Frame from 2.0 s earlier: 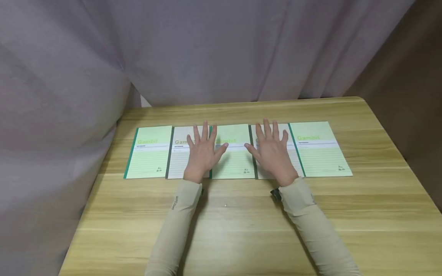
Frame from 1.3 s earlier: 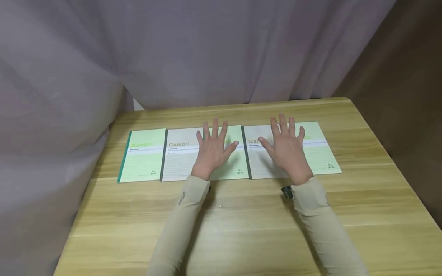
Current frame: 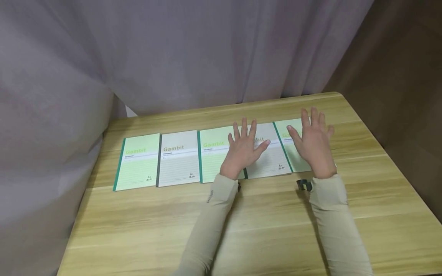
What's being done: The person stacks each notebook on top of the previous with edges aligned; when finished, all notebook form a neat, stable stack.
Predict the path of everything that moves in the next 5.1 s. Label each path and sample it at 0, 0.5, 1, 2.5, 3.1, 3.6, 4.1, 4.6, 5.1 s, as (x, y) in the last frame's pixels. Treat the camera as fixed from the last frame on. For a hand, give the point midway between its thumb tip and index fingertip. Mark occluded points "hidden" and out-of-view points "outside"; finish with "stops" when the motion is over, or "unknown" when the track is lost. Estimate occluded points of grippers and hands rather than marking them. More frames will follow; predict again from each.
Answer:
left hand: (269, 130) (282, 130) (289, 144) (298, 158) (300, 158) (299, 152) (296, 148) (290, 148) (291, 147)
right hand: (303, 118) (315, 116) (330, 119) (325, 144) (324, 153) (333, 153) (337, 149) (340, 152) (339, 148)

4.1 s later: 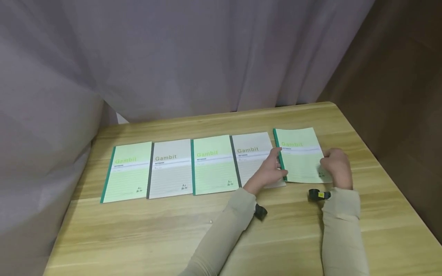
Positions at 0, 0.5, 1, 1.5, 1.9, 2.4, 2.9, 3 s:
green notebook: (303, 154) (303, 154) (302, 153) (299, 150) (294, 148) (288, 143) (284, 141) (282, 141)
left hand: (291, 158) (285, 157) (286, 157) (284, 155) (278, 151) (271, 147) (266, 145) (264, 145)
right hand: (332, 159) (335, 162) (334, 158) (332, 156) (325, 153) (317, 148) (313, 145) (311, 145)

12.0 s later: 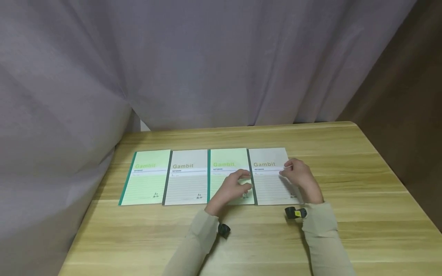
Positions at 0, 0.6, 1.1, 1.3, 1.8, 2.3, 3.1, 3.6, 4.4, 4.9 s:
left hand: (258, 178) (263, 185) (265, 188) (265, 189) (268, 192) (267, 186) (265, 181) (262, 182) (263, 182) (260, 177)
right hand: (290, 170) (297, 170) (300, 171) (299, 173) (301, 174) (303, 174) (304, 179) (304, 178) (303, 176) (299, 171)

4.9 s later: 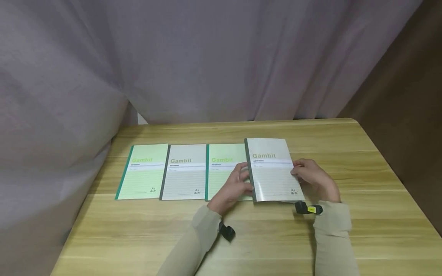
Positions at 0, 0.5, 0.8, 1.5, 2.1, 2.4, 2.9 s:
grey notebook: (273, 169) (267, 165) (263, 165) (255, 162) (247, 162) (241, 161) hidden
left hand: (258, 174) (253, 170) (248, 168) (238, 164) (230, 164) (225, 164) unknown
right hand: (298, 168) (292, 166) (289, 166) (282, 163) (274, 164) (270, 164) unknown

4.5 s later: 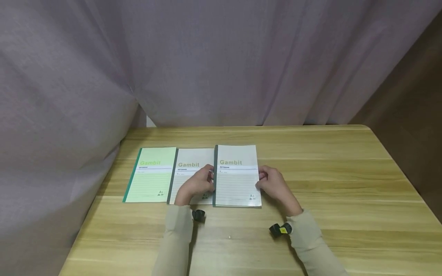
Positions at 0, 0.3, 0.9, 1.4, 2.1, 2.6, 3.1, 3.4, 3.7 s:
left hand: (222, 179) (222, 179) (222, 181) (223, 181) (224, 180) (225, 176) (219, 170) (214, 169) unknown
right hand: (264, 178) (264, 177) (265, 178) (265, 177) (265, 177) (264, 173) (262, 166) (257, 163) unknown

